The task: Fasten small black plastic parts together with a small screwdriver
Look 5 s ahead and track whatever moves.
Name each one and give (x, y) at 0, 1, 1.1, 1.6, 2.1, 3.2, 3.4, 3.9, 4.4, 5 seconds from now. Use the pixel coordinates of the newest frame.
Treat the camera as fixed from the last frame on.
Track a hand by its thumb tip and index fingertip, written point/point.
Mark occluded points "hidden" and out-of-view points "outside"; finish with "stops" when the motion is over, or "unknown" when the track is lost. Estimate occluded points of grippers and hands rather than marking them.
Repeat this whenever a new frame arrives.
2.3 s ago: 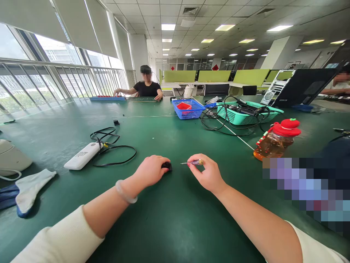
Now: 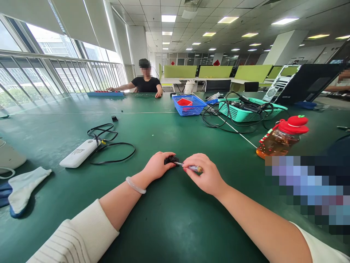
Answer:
small clear-handled screwdriver: (190, 167) (193, 158) (192, 161) (189, 168) (193, 162) (195, 157) (196, 157) (193, 165) (192, 168) (192, 161)
right hand: (186, 167)/(183, 168) (191, 157)/(191, 157) (190, 161)/(189, 161) (189, 170)/(184, 171) (191, 162)/(189, 163) (191, 156)/(193, 155) (192, 156)/(193, 156) (190, 166)/(186, 167) (188, 167)/(185, 168) (190, 162)/(186, 163)

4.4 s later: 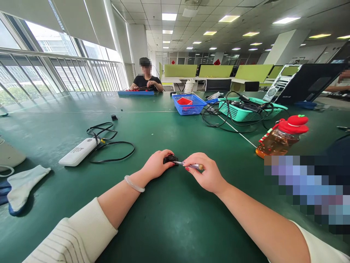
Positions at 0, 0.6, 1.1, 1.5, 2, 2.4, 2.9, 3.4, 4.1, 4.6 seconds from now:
small clear-handled screwdriver: (191, 166) (191, 159) (193, 158) (191, 158) (188, 167) (190, 162) (193, 157) (193, 156) (204, 154) (205, 156)
black plastic housing: (171, 160) (171, 158) (171, 159) (171, 160) (171, 160) (171, 160) (170, 161) (171, 161) (180, 171) (150, 201)
left hand: (173, 163)/(174, 156) (173, 163)/(174, 154) (173, 165)/(175, 156) (174, 165)/(175, 157) (174, 167)/(175, 157) (174, 166)/(176, 157) (169, 153)/(172, 146) (162, 155)/(165, 155) (189, 177)/(187, 165) (156, 208)/(160, 200)
right hand: (188, 165)/(184, 166) (190, 161)/(186, 161) (191, 157)/(190, 158) (189, 158)/(188, 158) (185, 168)/(182, 169) (188, 163)/(185, 163) (192, 159)/(188, 158) (192, 157)/(190, 156) (204, 151)/(203, 153) (203, 153)/(203, 157)

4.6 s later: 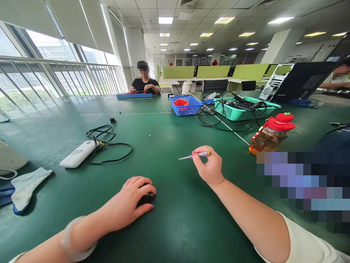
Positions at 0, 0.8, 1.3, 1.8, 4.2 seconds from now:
small clear-handled screwdriver: (196, 155) (192, 158) (191, 159) stops
black plastic housing: (145, 199) (72, 190) stops
left hand: (151, 206)/(155, 198) (78, 187)/(82, 183) (56, 176)/(63, 174) (63, 184)/(72, 177) (74, 188)/(72, 175)
right hand: (194, 152)/(194, 156) (191, 155)/(190, 160) (189, 156)/(189, 161) stops

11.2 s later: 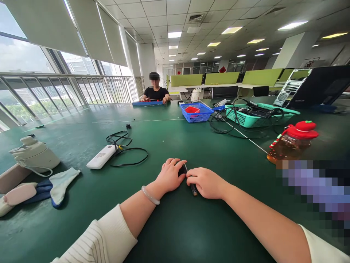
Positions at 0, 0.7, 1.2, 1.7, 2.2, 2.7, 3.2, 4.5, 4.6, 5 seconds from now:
small clear-handled screwdriver: (191, 181) (194, 178) (194, 178) (197, 178) (203, 179) (195, 186) (196, 185) stops
right hand: (196, 183)/(190, 188) (195, 181)/(190, 183) (199, 184)/(191, 184) (191, 181)/(189, 181) (199, 182)/(198, 179) (188, 186)/(193, 188) (190, 182)/(193, 186) stops

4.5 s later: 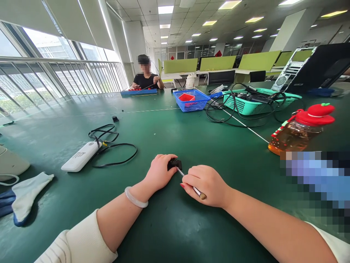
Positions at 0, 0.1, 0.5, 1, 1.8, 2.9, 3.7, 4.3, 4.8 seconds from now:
small clear-handled screwdriver: (191, 183) (191, 183) (191, 184) (191, 184) (191, 184) (192, 182) (194, 182) (194, 177) (200, 164)
right hand: (184, 181)/(189, 187) (184, 181)/(189, 187) (184, 181)/(189, 187) (184, 182)/(189, 187) (184, 182)/(190, 187) (185, 180)/(190, 186) (187, 179)/(190, 185) (187, 175)/(190, 181) (194, 159)/(196, 169)

